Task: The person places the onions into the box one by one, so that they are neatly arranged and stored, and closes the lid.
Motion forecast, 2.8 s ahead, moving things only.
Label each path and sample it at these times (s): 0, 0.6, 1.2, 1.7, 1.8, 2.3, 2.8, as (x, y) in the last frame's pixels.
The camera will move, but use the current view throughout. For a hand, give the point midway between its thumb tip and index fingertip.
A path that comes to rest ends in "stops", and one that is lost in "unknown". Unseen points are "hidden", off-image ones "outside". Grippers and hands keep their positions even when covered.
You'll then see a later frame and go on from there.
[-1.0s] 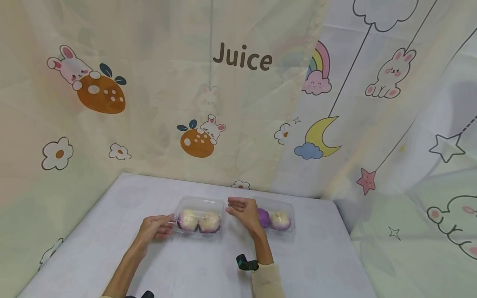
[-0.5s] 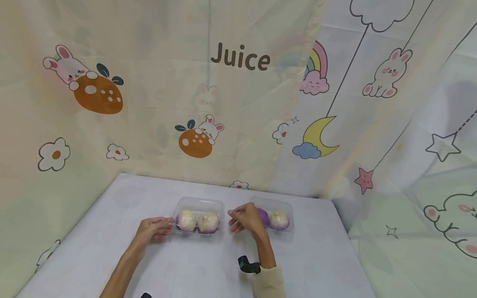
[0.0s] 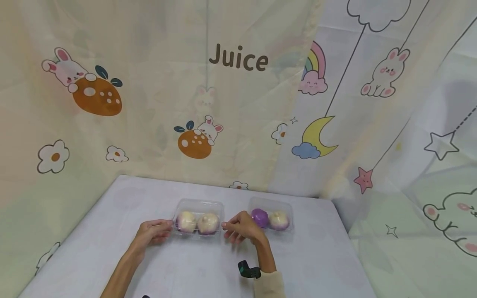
right hand: (224, 230) (221, 236) (220, 238) (220, 239) (221, 239) (222, 237) (224, 231)

